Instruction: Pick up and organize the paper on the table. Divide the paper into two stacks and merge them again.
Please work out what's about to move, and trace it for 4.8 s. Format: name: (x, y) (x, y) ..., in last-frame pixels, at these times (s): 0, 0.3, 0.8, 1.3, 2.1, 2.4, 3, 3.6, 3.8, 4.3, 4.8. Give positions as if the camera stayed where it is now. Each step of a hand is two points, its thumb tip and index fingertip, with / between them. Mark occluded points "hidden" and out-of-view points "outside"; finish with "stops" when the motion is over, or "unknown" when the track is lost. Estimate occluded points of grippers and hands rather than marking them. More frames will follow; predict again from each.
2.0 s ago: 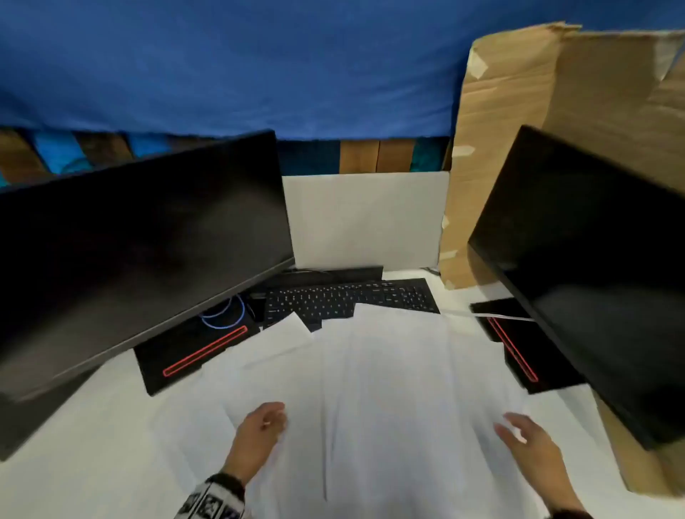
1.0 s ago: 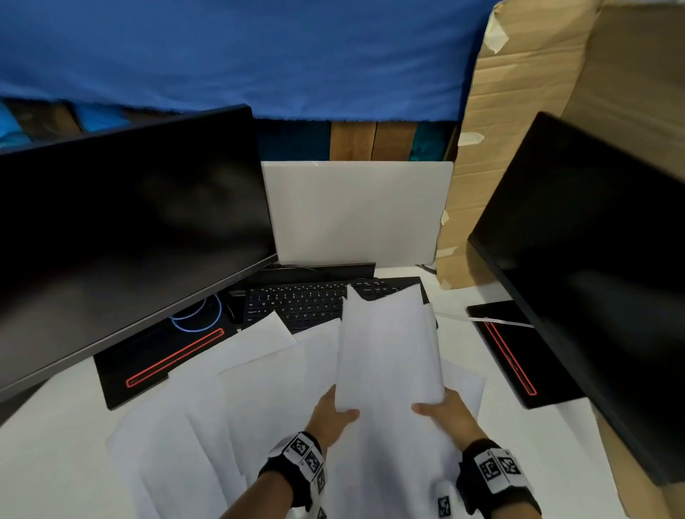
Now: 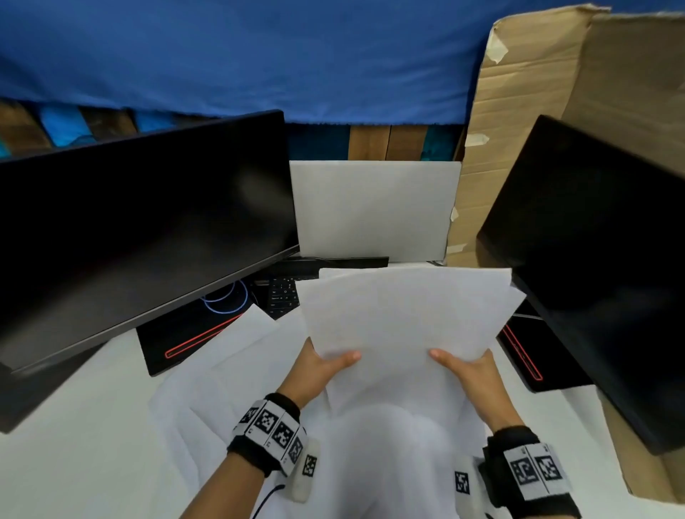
stack of white paper: (401, 337) (409, 334) (403, 313) (378, 339) (351, 365) (346, 348) (336, 367) (393, 354) (384, 371) (388, 376) (405, 377)
few white paper sheets: (252, 369) (252, 369) (252, 369) (252, 369) (252, 369) (252, 369) (252, 369) (259, 407) (252, 412) (276, 375) (297, 356)
left hand: (359, 354)/(355, 326) (355, 332)/(325, 286) (338, 299)/(339, 282) (337, 313)/(336, 292) (305, 345)/(305, 318) (292, 341)/(287, 305) (293, 355)/(288, 336) (239, 428)/(215, 418) (242, 429)/(202, 423) (290, 399)/(290, 401) (290, 385)/(285, 375)
right hand: (430, 351)/(439, 331) (449, 343)/(457, 315) (445, 310)/(459, 286) (418, 320)/(433, 300) (395, 346)/(403, 325) (388, 336)/(396, 308) (378, 354)/(381, 332) (422, 348)/(433, 339) (411, 359)/(421, 350) (417, 367)/(424, 358) (444, 367)/(446, 358)

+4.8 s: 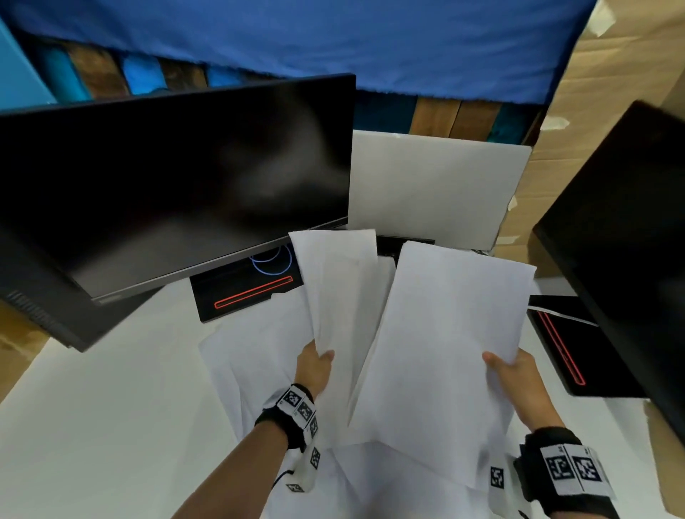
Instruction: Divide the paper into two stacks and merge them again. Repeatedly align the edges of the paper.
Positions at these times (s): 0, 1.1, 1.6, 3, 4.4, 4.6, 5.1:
stack of white paper: (444, 358) (393, 260) (387, 312) (302, 317) (416, 315) (406, 331) (407, 337)
left hand: (329, 349)/(324, 340) (348, 284)/(338, 252) (349, 275)/(345, 247) (261, 339)/(268, 333) (377, 299)/(368, 257) (372, 306)/(364, 268) (363, 277)/(374, 258)
right hand: (487, 355)/(489, 347) (433, 280)/(448, 260) (430, 285)/(441, 261) (484, 398)/(501, 400) (461, 301)/(476, 272) (453, 318)/(459, 286) (505, 274)/(482, 274)

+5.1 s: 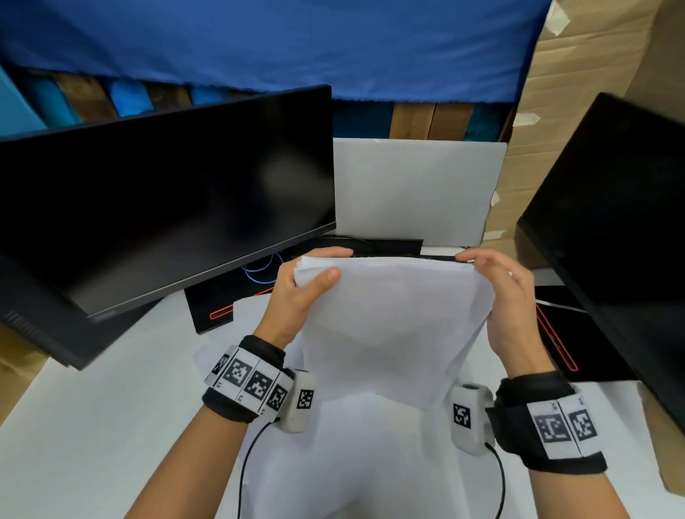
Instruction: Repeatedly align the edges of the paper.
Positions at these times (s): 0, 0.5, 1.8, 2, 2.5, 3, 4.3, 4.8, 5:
stack of white paper: (387, 326) (388, 327) (429, 298) (443, 292) (450, 296) (463, 294) (366, 306) (361, 323) (359, 321)
loose white paper sheets: (310, 455) (310, 455) (306, 399) (302, 398) (316, 388) (278, 311) hidden hidden hidden
left hand: (341, 272)/(352, 254) (322, 253)/(345, 237) (291, 371)/(274, 344) (251, 393)/(215, 393) (270, 385)/(268, 380) (238, 333)/(226, 322) (320, 282)/(310, 250) (315, 289)/(319, 258) (307, 265)/(313, 242)
right hand: (477, 261)/(455, 262) (471, 261)/(455, 257) (452, 328)/(449, 319) (465, 321)/(465, 315) (469, 328)/(472, 324) (479, 317)/(482, 309) (422, 272)/(436, 248) (418, 284)/(415, 265) (431, 256)/(416, 259)

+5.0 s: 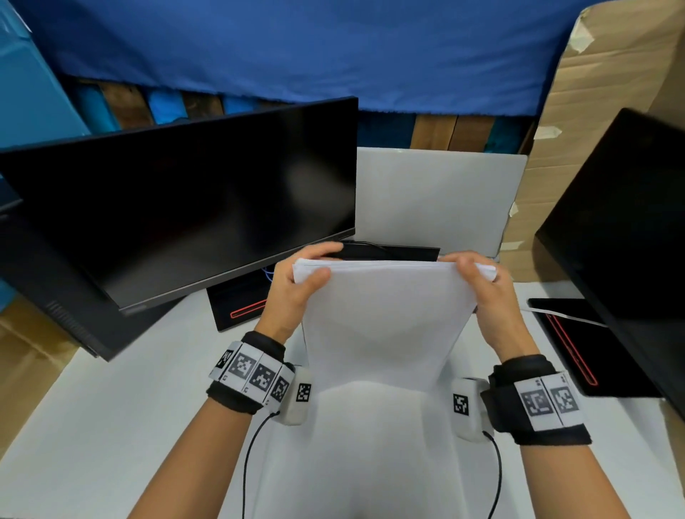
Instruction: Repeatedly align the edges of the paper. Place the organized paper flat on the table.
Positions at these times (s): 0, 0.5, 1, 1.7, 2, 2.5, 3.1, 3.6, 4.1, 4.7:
stack of white paper: (385, 321) (387, 322) (379, 328) (417, 276) (407, 326) (397, 329) (430, 310) (400, 303) (397, 310) (395, 309)
left hand: (339, 265)/(343, 245) (334, 247)/(332, 223) (350, 316)/(343, 286) (325, 286)/(321, 273) (343, 321)/(348, 306) (338, 313)/(336, 315) (348, 294)/(349, 300) (361, 261)/(364, 248) (360, 260)/(366, 249) (352, 254)/(364, 244)
right hand: (457, 261)/(441, 264) (455, 250)/(445, 252) (363, 286)/(360, 270) (499, 273)/(493, 262) (467, 325)/(469, 311) (466, 311)/(481, 286) (462, 252)/(465, 265) (463, 253)/(460, 246) (465, 243)/(449, 249) (449, 252)/(444, 247)

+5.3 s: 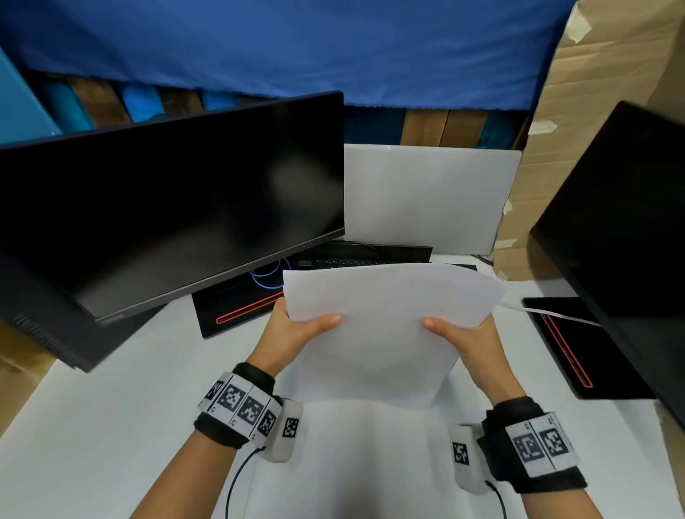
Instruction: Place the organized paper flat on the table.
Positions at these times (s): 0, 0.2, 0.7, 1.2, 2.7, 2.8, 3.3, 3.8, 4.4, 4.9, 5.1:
stack of white paper: (381, 334) (379, 334) (378, 320) (375, 324) (375, 330) (373, 331) (373, 337) (371, 338) (370, 333) (372, 326) (370, 337)
left hand: (343, 321)/(336, 288) (343, 325)/(338, 290) (331, 307)/(332, 274) (338, 301)/(347, 272) (334, 315)/(331, 282) (332, 317)/(329, 285) (330, 323)/(329, 290) (333, 316)/(327, 285) (328, 323)/(323, 287) (337, 337)/(335, 307) (335, 334)/(336, 312)
right hand: (422, 322)/(435, 297) (419, 323)/(431, 299) (422, 308)/(435, 281) (442, 305)/(435, 275) (424, 316)/(435, 292) (420, 320)/(430, 294) (431, 328)/(429, 290) (423, 318)/(428, 298) (419, 314)/(426, 297) (399, 340)/(407, 323) (401, 334)/(404, 326)

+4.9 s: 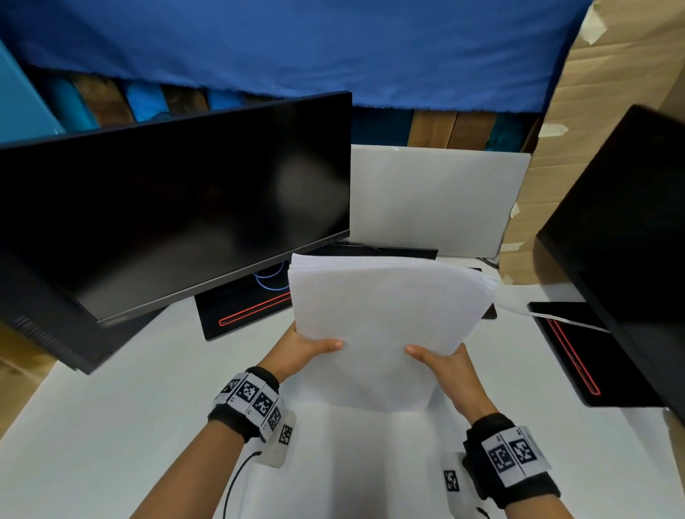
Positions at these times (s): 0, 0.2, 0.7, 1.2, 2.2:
stack of white paper: (380, 332) (377, 343) (366, 393) (365, 395) (362, 404)
left hand: (344, 342)/(342, 312) (342, 339)/(343, 316) (321, 382)/(318, 361) (318, 387)/(315, 360) (323, 389)/(297, 366)
right hand: (407, 346)/(416, 329) (409, 339)/(412, 331) (415, 375)/(417, 364) (418, 381)/(409, 368) (396, 396)/(411, 378)

